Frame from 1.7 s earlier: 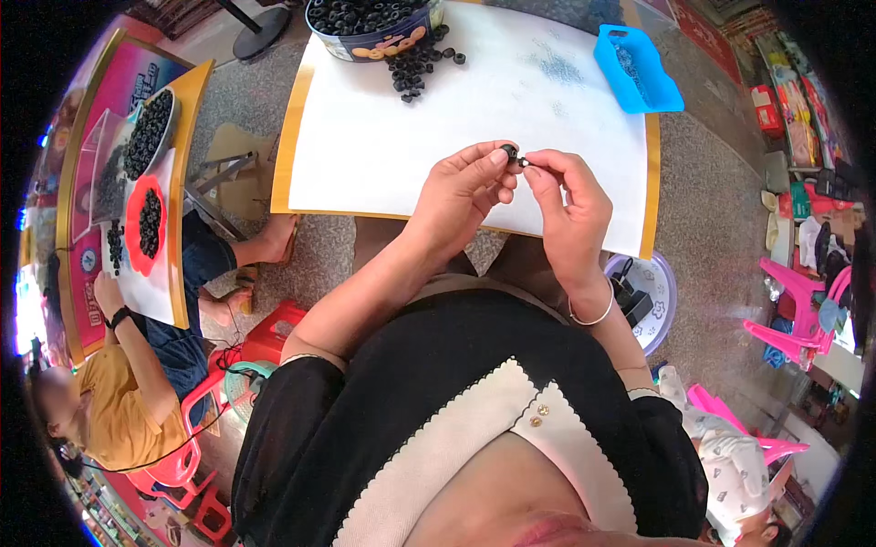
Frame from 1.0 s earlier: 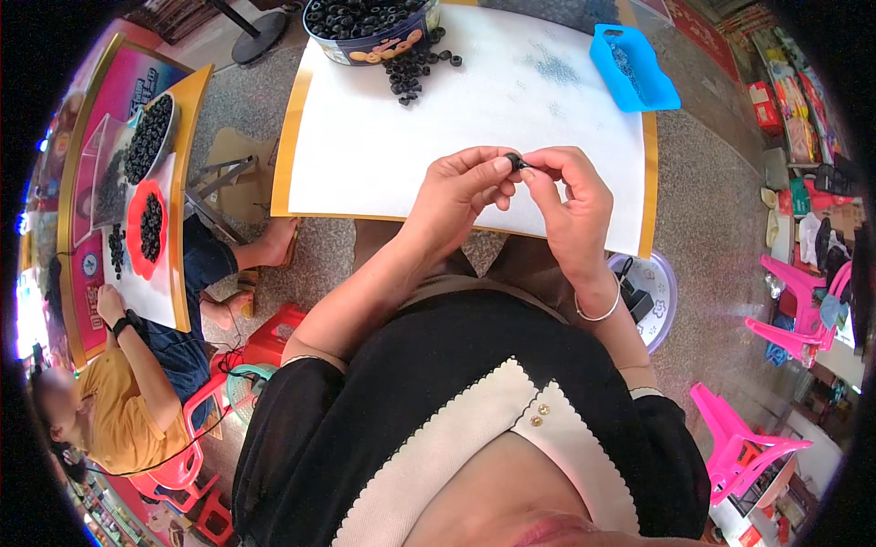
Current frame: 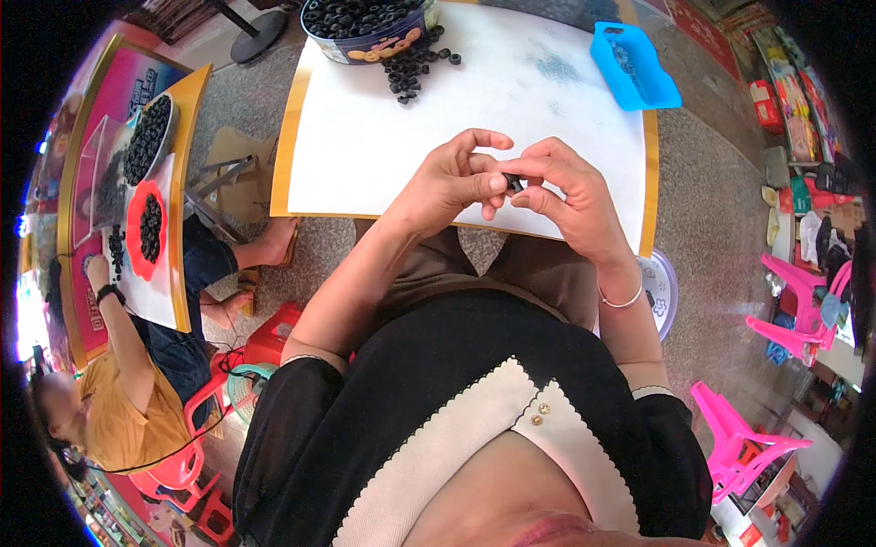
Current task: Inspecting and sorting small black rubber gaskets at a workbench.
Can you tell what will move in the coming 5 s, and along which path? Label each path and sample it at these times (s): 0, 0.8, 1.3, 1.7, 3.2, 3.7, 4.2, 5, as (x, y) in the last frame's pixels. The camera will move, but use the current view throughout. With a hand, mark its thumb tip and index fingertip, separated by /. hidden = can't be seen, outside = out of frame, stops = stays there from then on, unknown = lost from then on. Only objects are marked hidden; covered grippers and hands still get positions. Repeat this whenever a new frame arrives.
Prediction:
black ring-shaped housing: (512, 183) (514, 174) (519, 173) (520, 184) hidden (526, 132) (529, 137) hidden
left hand: (507, 178)/(510, 142) (505, 166)/(495, 138) (490, 144)/(550, 141) (493, 154)/(549, 152) (527, 123)/(529, 119) (522, 137)/(520, 127) (522, 139)/(528, 136) (487, 142)/(489, 140)
right hand: (518, 197)/(504, 166) (517, 187)/(509, 159) (511, 186)/(509, 158) (509, 194)/(510, 165) (543, 118)/(534, 118) (543, 128)/(533, 123) (552, 130)/(538, 126) outside

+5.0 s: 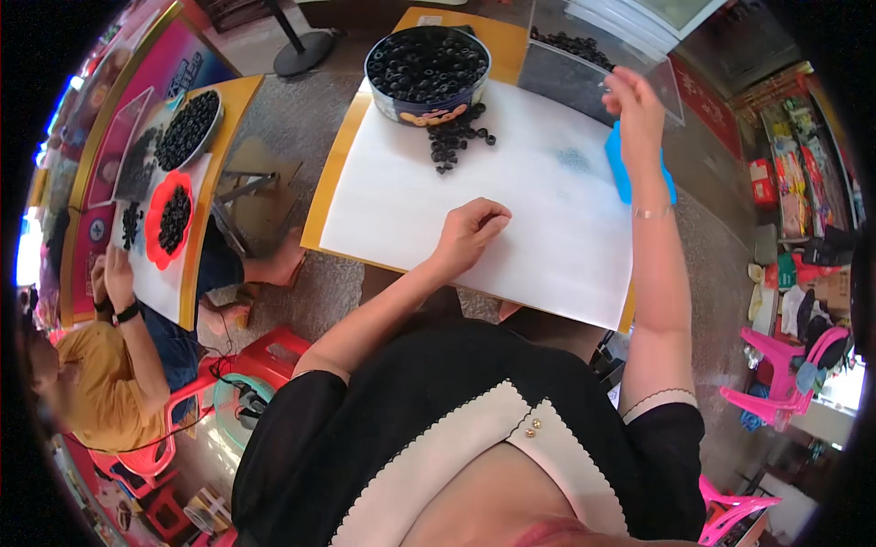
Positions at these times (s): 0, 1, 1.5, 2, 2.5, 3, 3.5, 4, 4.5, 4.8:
black ring-shaped housing: hidden hidden (444, 155) (513, 216) (525, 227) (508, 212) (517, 218) stops
left hand: (504, 220)/(506, 218) (440, 163)/(435, 154) (438, 156)/(444, 150) (503, 213)/(513, 211) (513, 221)/(527, 218) (501, 210)/(509, 205) (509, 216)/(520, 212) stops
right hand: (615, 80)/(609, 75) (542, 225)/(538, 222) unknown

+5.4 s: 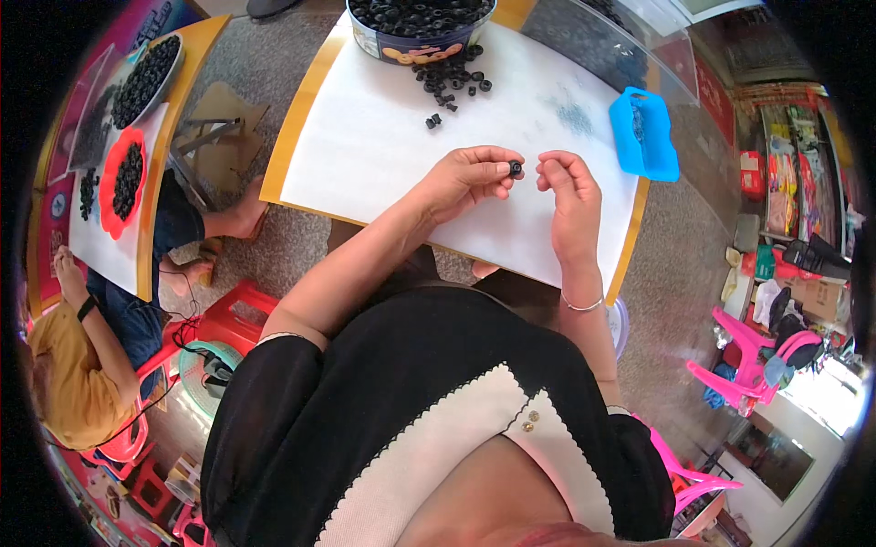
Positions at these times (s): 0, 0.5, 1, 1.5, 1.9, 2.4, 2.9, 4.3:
black ring-shaped housing: (515, 168) (515, 203) (522, 203) (506, 182) (504, 183) (503, 188) (505, 189) (520, 188)
small black cylindrical insert: (437, 119) (437, 119) (488, 117) (546, 176) (564, 191) (586, 217) (595, 207) hidden
left hand: (505, 166)/(517, 161) (505, 194)/(523, 197) (512, 195)/(529, 195) (495, 177)/(513, 177) (493, 180)/(510, 180) (494, 181)/(510, 180) (495, 183)/(511, 182) (511, 187)/(520, 177)
right hand: (549, 166)/(540, 160) (466, 126)/(457, 114) (493, 125)/(493, 116) (552, 188)/(551, 169) (566, 202)/(565, 182) (586, 222)/(583, 201) (599, 213)/(588, 193) (539, 200)/(540, 190)

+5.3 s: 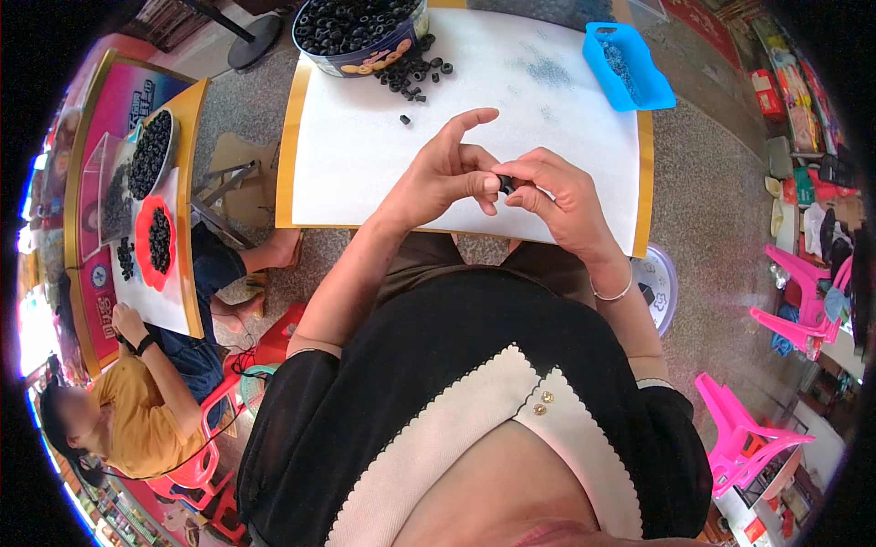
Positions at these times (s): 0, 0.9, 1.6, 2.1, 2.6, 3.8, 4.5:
black ring-shaped housing: (505, 183) (513, 185) (512, 190) (500, 193) (513, 165) (497, 160) hidden
left hand: (500, 180)/(493, 119) (503, 181)/(502, 134) (478, 166)/(497, 151) (469, 143)/(537, 171) (475, 131)/(511, 147) (496, 168)/(497, 154) (454, 152)/(459, 150)
right hand: (513, 195)/(498, 170) (522, 195)/(504, 179) (510, 206)/(501, 173) (481, 211)/(492, 179) (506, 179)/(503, 151) (516, 166)/(515, 158) (517, 41)/(516, 37)

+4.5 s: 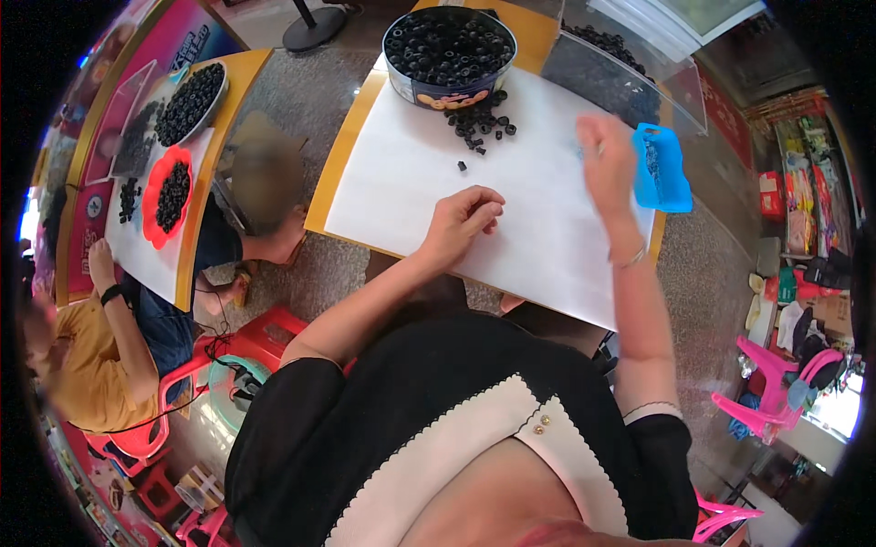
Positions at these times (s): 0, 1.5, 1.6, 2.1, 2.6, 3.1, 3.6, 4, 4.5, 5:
black ring-shaped housing: hidden (528, 191) (527, 193) (507, 189) (523, 205) (523, 200) (525, 201) (521, 202) (521, 239) (511, 221)
small black cylindrical insert: (461, 165) (461, 165) (461, 165) (461, 165) (461, 165) (461, 165) (461, 165) (461, 165) (465, 162) (541, 170)
left hand: (497, 209)/(501, 207) (523, 197)/(526, 175) (524, 200)/(526, 172) (505, 194)/(510, 180) (520, 210)/(524, 199) (517, 205)/(524, 195) (520, 206)/(529, 198) (512, 201)/(528, 195) (512, 232)/(529, 234) (503, 215)/(519, 216)
right hand: (583, 126)/(582, 122) (541, 200)/(538, 189) (536, 200)/(532, 191) (570, 204)/(569, 199) (586, 204)/(589, 199) (555, 213)/(554, 206) (534, 209)/(536, 203) (552, 186)/(548, 187) (468, 169)/(466, 156) (551, 175)/(542, 164)

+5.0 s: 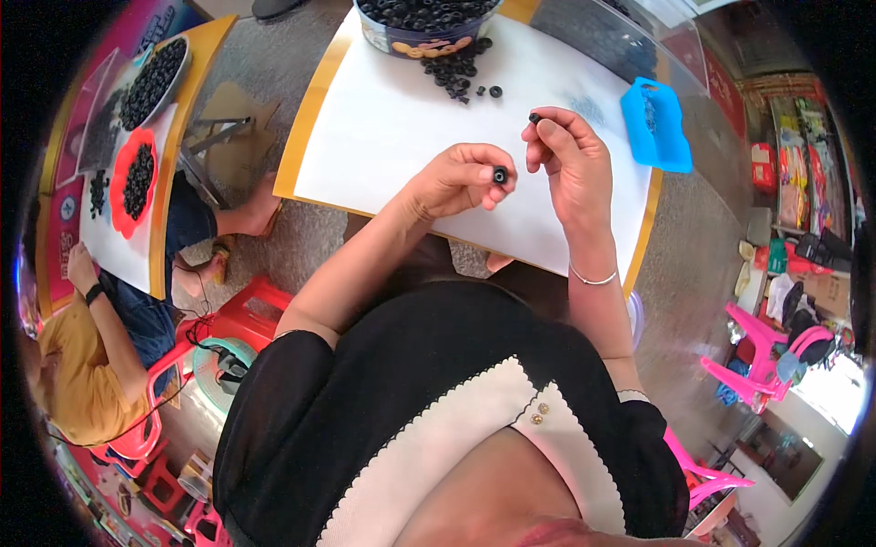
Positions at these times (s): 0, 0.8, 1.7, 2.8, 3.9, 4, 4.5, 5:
black ring-shaped housing: (500, 175) (499, 166) (517, 157) (525, 207) (522, 191) (524, 196) (527, 209) (529, 202)
small black cylindrical insert: (534, 119) (583, 139) (531, 159) hidden hidden hidden hidden hidden
left hand: (490, 168)/(508, 170) (487, 162)/(506, 158) (506, 157)/(517, 147) (522, 206)/(524, 137) (515, 194)/(520, 180) (517, 198)/(521, 179) (524, 207)/(524, 153) (524, 193)/(528, 180)
right hand: (545, 124)/(535, 113) (600, 145)/(583, 134) (534, 166)/(537, 156) (524, 223)/(516, 194) (528, 208)/(535, 195) (531, 211)/(535, 189) (529, 223)/(521, 194) (527, 217)/(524, 184)

